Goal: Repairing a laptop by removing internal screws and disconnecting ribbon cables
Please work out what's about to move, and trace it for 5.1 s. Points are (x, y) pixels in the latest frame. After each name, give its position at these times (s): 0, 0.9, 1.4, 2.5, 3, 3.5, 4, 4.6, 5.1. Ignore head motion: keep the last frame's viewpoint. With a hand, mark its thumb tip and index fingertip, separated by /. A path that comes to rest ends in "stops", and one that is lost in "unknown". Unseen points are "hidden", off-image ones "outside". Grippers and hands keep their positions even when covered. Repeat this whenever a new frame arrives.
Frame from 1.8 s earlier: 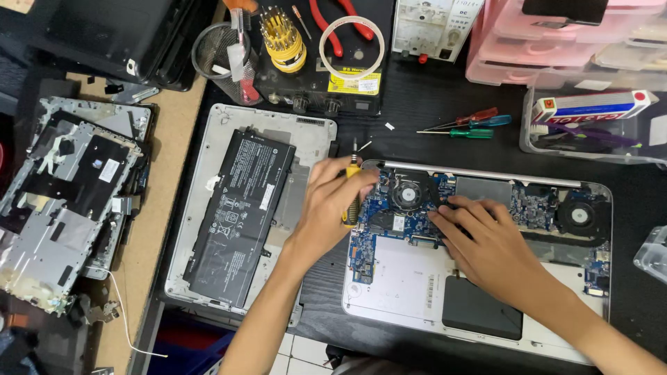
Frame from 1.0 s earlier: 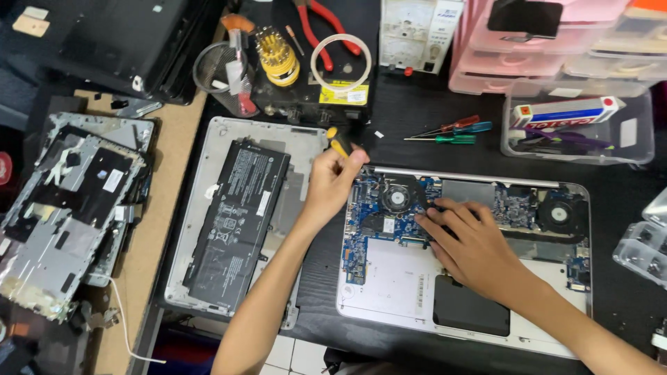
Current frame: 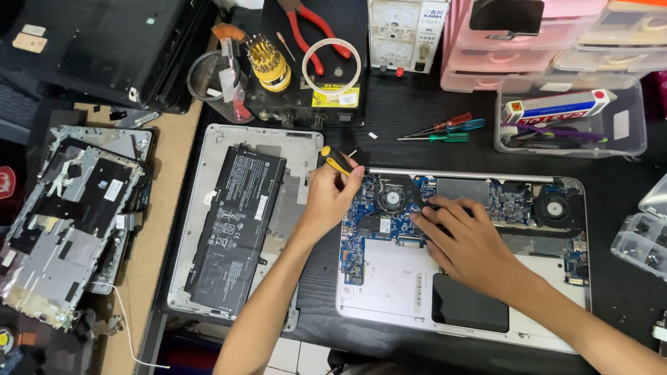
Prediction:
yellow and black screwdriver: (339, 162) (344, 166) (342, 168) (318, 143) (322, 147) (296, 151) (314, 173) (344, 162) (348, 162)
left hand: (359, 168)/(357, 170) (365, 172)/(360, 172) (363, 175)/(350, 188) (332, 152)/(337, 151) (337, 156)/(343, 152) (305, 162)/(316, 159) (336, 184)/(343, 180) (358, 171)/(361, 165) (361, 172)/(365, 166)
right hand: (423, 240)/(414, 222) (426, 207)/(411, 185) (336, 167)/(324, 158) (368, 187)/(367, 170) (378, 187)/(389, 174) (391, 187)/(384, 168) (397, 190)/(391, 173) (391, 178)/(393, 168) (391, 170)/(392, 171)

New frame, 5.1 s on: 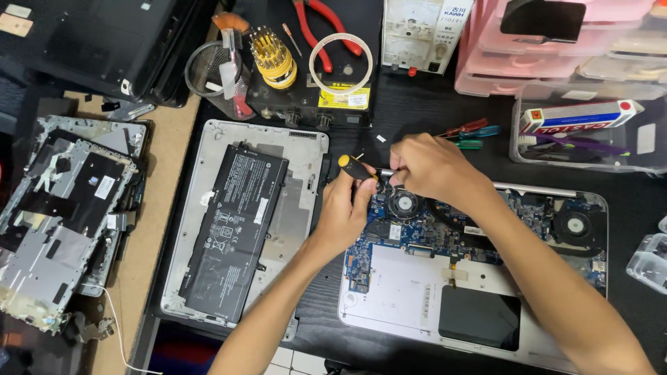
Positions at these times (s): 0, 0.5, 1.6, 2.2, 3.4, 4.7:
yellow and black screwdriver: (355, 169) (362, 171) (363, 170) (368, 174) (379, 165) (380, 173)
left hand: (369, 181)/(373, 174) (372, 179)/(374, 175) (366, 184)/(371, 177) (384, 187)/(375, 173) (395, 186)/(365, 173) (387, 187)/(370, 181)
right hand: (400, 177)/(401, 178) (405, 174)/(400, 179) (358, 184)/(351, 158) (363, 174)/(358, 176) (370, 178)/(377, 170) (367, 194)/(375, 169)

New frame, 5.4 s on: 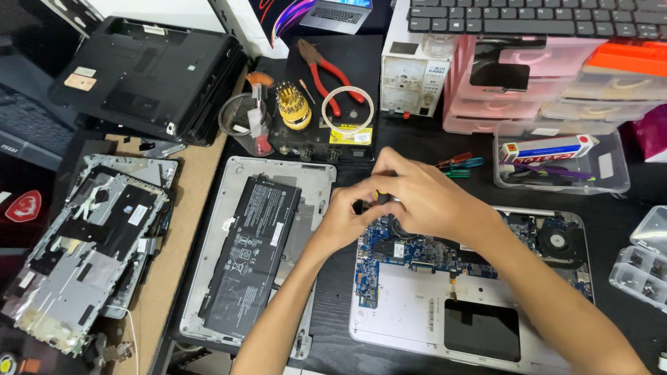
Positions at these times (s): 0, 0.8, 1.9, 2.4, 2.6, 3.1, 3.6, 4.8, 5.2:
yellow and black screwdriver: (381, 197) (373, 186) (376, 195) (383, 196) (385, 190) (395, 183) (424, 169) (424, 178) (414, 187)
left hand: (390, 207)/(387, 198) (388, 201)/(386, 191) (397, 208)/(383, 196) (397, 214)/(384, 198) (393, 211)/(382, 202) (379, 210)/(385, 202) (375, 209)/(375, 212) (335, 288)/(335, 282) (323, 276)/(326, 272)
right hand: (382, 209)/(380, 198) (411, 198)/(416, 192) (372, 213)/(372, 197) (376, 198)/(380, 202) (379, 202)/(382, 200) (390, 187)/(388, 175) (419, 173)/(403, 156) (427, 182)/(409, 159) (417, 188)/(396, 171)

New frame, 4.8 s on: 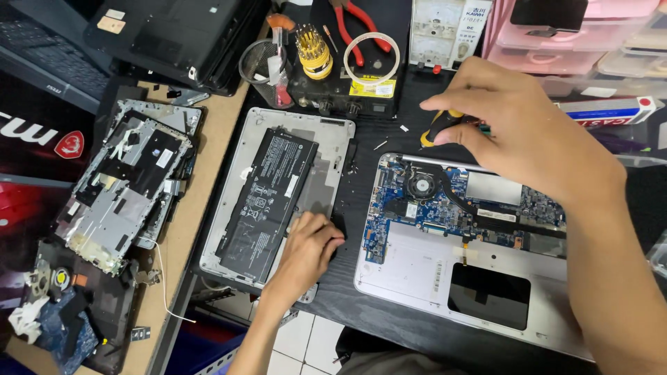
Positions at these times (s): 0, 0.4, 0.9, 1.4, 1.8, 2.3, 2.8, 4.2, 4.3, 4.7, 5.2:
yellow and black screwdriver: (439, 128) (428, 139) (414, 132) (390, 146) (394, 147) (396, 147) (404, 151) stops
left hand: (342, 242)/(343, 236) (331, 230)/(334, 226) (405, 147)/(411, 131) (384, 154)/(392, 145) (390, 156)/(397, 145) (395, 158)/(395, 150) (407, 162)/(409, 158) (417, 163)/(424, 150) (414, 157)/(411, 154) (411, 168)/(410, 166) (414, 161)/(409, 164)
right hand: (441, 133)/(424, 107) (430, 140)/(411, 121) (404, 150)/(406, 125) (392, 143)/(391, 126) (393, 145)/(391, 135) (398, 150)/(402, 146) (397, 165)/(403, 141) (401, 152)/(408, 151) (400, 159)/(406, 156) (408, 162)/(404, 161) (397, 163)/(412, 161)

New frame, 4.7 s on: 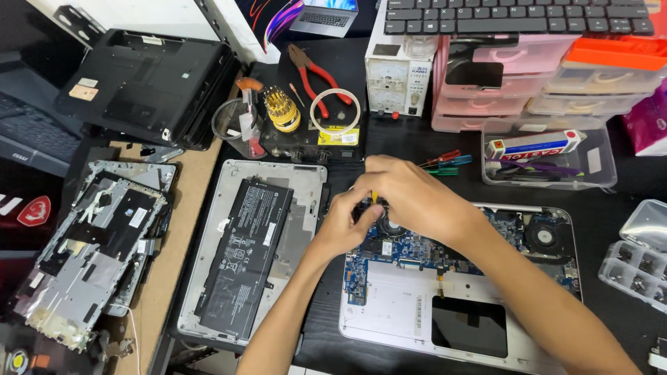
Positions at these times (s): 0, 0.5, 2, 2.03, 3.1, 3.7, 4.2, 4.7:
yellow and black screwdriver: (374, 197) (373, 199) (387, 186) (389, 184) (445, 190) (427, 237) (405, 337) (360, 328)
left hand: (382, 209)/(380, 208) (384, 203)/(379, 206) (363, 189)/(371, 183) (365, 192)/(372, 184) (331, 293)/(331, 287) (322, 294)/(328, 288) (396, 357)/(367, 307) (374, 302)/(369, 284)
right hand: (377, 205)/(374, 205) (368, 206)/(381, 203) (382, 188)/(389, 182) (384, 186)/(390, 181) (448, 186)/(452, 172) (430, 245)/(427, 220) outside/(420, 367) (556, 321)/(555, 296)

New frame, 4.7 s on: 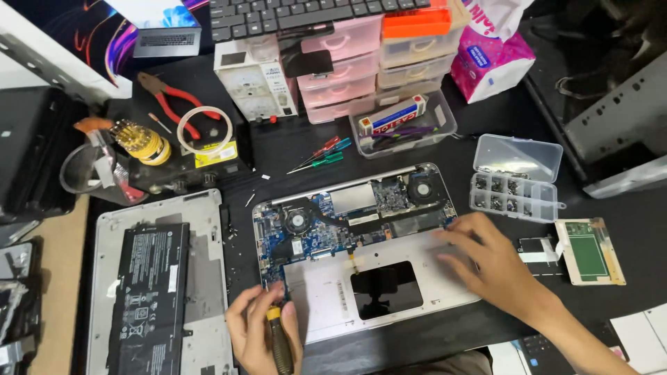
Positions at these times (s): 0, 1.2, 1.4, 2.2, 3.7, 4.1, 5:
yellow and black screwdriver: (278, 335) (176, 337) (171, 335) outside outside outside (282, 348)
left hand: (286, 304)/(277, 289) (173, 319)/(182, 312) (167, 319)/(183, 315) outside outside outside/(177, 368) (310, 352)/(304, 361)
right hand: (443, 257)/(435, 236) (449, 263)/(457, 230) (451, 266)/(461, 231) (274, 349)/(266, 354) outside outside (347, 320)/(328, 318)

